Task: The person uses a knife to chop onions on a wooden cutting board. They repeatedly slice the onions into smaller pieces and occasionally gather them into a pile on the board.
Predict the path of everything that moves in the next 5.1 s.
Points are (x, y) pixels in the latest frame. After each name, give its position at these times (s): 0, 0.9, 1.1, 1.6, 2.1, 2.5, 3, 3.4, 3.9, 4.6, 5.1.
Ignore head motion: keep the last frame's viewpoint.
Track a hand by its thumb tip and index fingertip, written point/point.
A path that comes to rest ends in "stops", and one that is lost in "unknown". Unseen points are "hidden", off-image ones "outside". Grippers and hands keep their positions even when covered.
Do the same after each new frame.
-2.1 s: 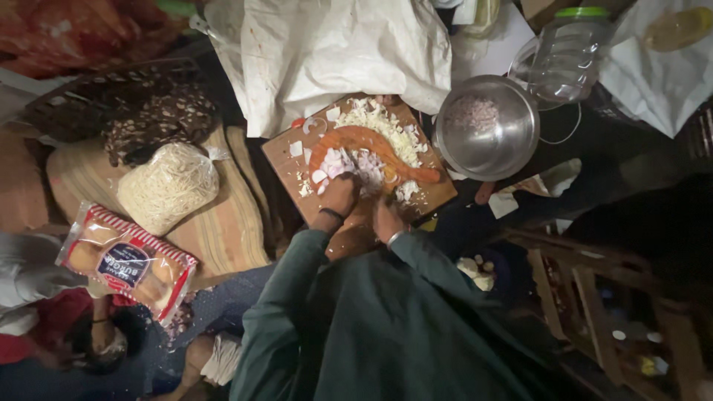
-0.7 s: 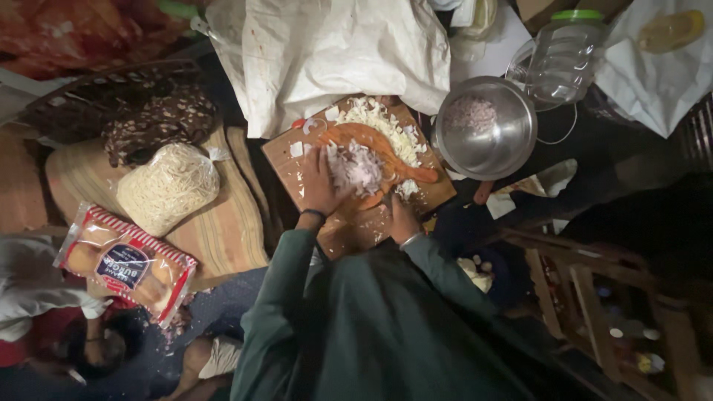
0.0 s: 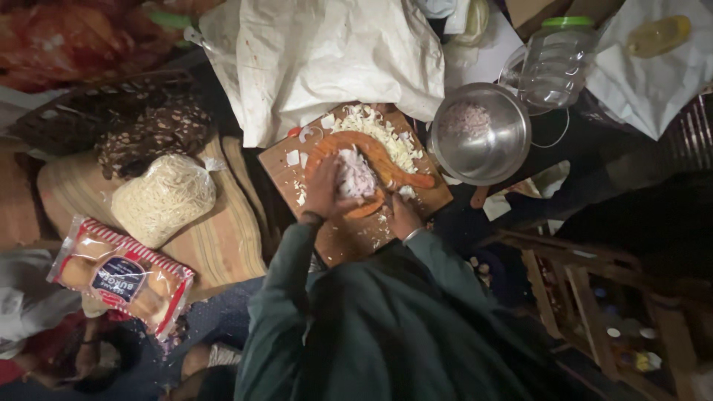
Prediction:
kitchen knife: (383, 190) (389, 179) (389, 186) (385, 197) (374, 188) (377, 196) (378, 194) (374, 190) (372, 199) stops
pile of chopped red onion: (354, 175) (353, 190) (352, 196) (356, 203) (360, 198) (363, 196) (366, 196) (361, 191) stops
left hand: (361, 202)/(337, 158) (360, 215)/(326, 167) (360, 225)/(324, 174) (360, 228)/(340, 185) (363, 216)/(355, 185) stops
right hand: (385, 209)/(393, 197) (397, 202)/(406, 178) (398, 203)/(400, 185) (399, 226)/(404, 205) (389, 213)/(391, 196) (389, 219)/(391, 210) (387, 222)/(391, 210) (383, 215)/(388, 209) (380, 221)/(389, 205) (377, 217)/(383, 206) (380, 230)/(380, 212)

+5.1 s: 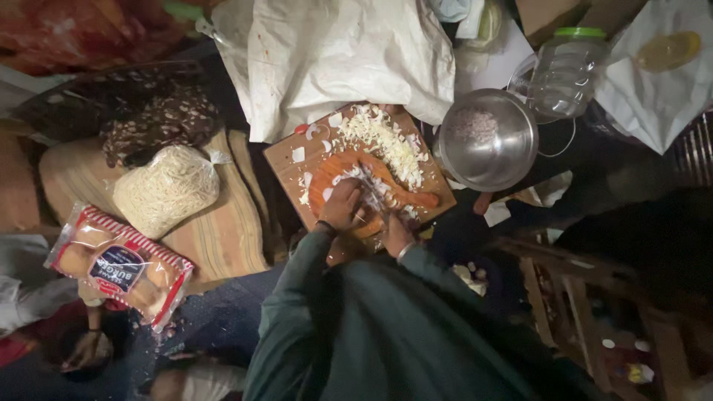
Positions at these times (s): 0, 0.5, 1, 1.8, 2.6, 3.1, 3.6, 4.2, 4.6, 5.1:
kitchen knife: (374, 196) (370, 188) (372, 193) (374, 197) (371, 190) (370, 191) (369, 189) (367, 191) (365, 184) (366, 192)
right hand: (382, 229)/(383, 212) (378, 214)/(385, 208) (381, 229)/(389, 207) (387, 227)/(389, 216) (384, 223)/(389, 206) (383, 226)/(383, 210) (377, 220)/(382, 211) (378, 223)/(385, 202) (376, 216)/(382, 206) (376, 224)/(383, 203)

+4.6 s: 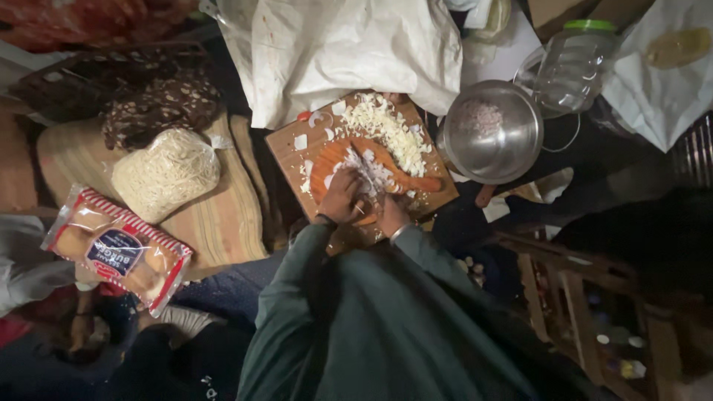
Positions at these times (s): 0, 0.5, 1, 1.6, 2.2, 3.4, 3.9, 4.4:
kitchen knife: (367, 174) (367, 181) (383, 185) (378, 187) (382, 194) (377, 190) (375, 201) (378, 187)
pile of chopped red onion: (364, 175) (365, 176) (364, 181) (360, 183) (354, 177) (351, 174) (349, 180) (358, 176)
left hand: (362, 204)/(361, 182) (361, 203)/(360, 179) (356, 196)/(345, 156) (363, 213)/(350, 173) (365, 203)/(368, 194) (365, 204)/(368, 197) (368, 204)/(368, 198) (353, 193)/(351, 180)
right hand: (376, 207)/(382, 197) (376, 214)/(384, 193) (387, 214)/(393, 207) (384, 213)/(389, 197) (390, 212)/(396, 204) (382, 207)/(385, 197) (377, 220)/(383, 206) (380, 206)/(385, 197)

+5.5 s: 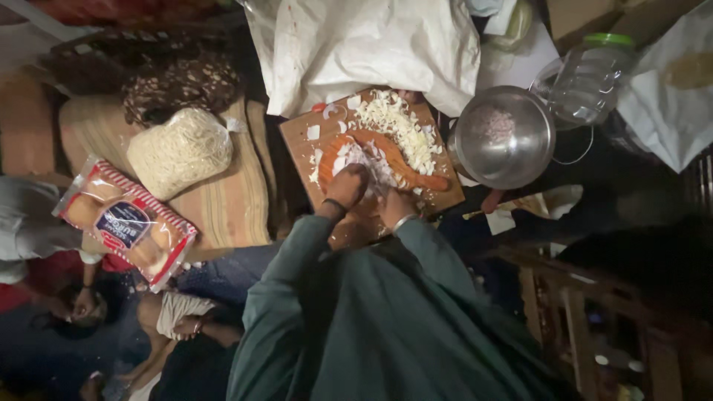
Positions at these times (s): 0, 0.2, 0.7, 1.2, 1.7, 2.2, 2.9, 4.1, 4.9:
pile of chopped red onion: (362, 165) (363, 167) (366, 166) (367, 174) (369, 174) (368, 175) (370, 177) (372, 172) (373, 171)
left hand: (362, 184)/(365, 179) (364, 182)/(368, 178) (365, 183)/(368, 180) (349, 178)/(341, 159) (359, 182)/(358, 177) (346, 178)/(349, 177) stops
right hand: (382, 203)/(389, 201) (380, 210)/(387, 202) (380, 213)/(383, 204) (386, 209)/(389, 194) (381, 206)/(390, 200) (382, 212)/(386, 203) (371, 209)/(376, 198) (369, 202)/(377, 192) (372, 207)/(379, 198)

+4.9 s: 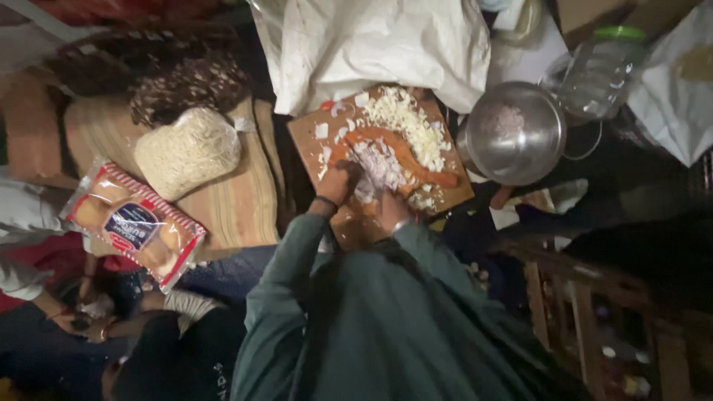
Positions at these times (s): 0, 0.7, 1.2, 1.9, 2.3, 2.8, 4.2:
kitchen knife: (372, 184) (370, 188) (371, 190) (365, 186) (362, 183) (379, 175) (387, 179)
left hand: (356, 179)/(358, 177) (354, 199)/(360, 189) (358, 199)/(362, 191) (353, 199)/(356, 189) (354, 204)/(361, 193) (351, 200)/(354, 192) (364, 252)/(372, 257)
right hand: (377, 204)/(384, 195) (383, 217)/(386, 204) (380, 218)/(380, 206) (378, 218)/(383, 200) (375, 225)/(382, 205) (390, 210)/(393, 200) (389, 200)/(386, 193)

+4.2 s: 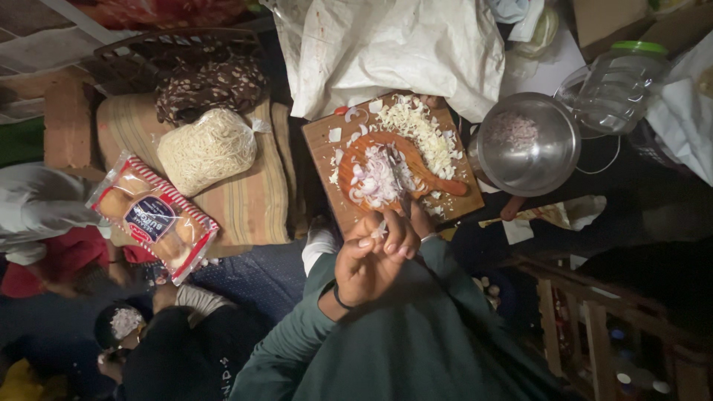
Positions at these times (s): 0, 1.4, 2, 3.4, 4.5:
kitchen knife: (398, 182) (386, 197) stops
left hand: (366, 241)/(373, 247) (365, 201)/(366, 194) (371, 195)/(372, 194) (372, 196)/(372, 195) (368, 192)/(368, 189)
right hand: (399, 203)/(396, 195) (390, 218)/(399, 200) (391, 216)/(401, 207) (389, 219)/(395, 214) (386, 215)/(393, 209)

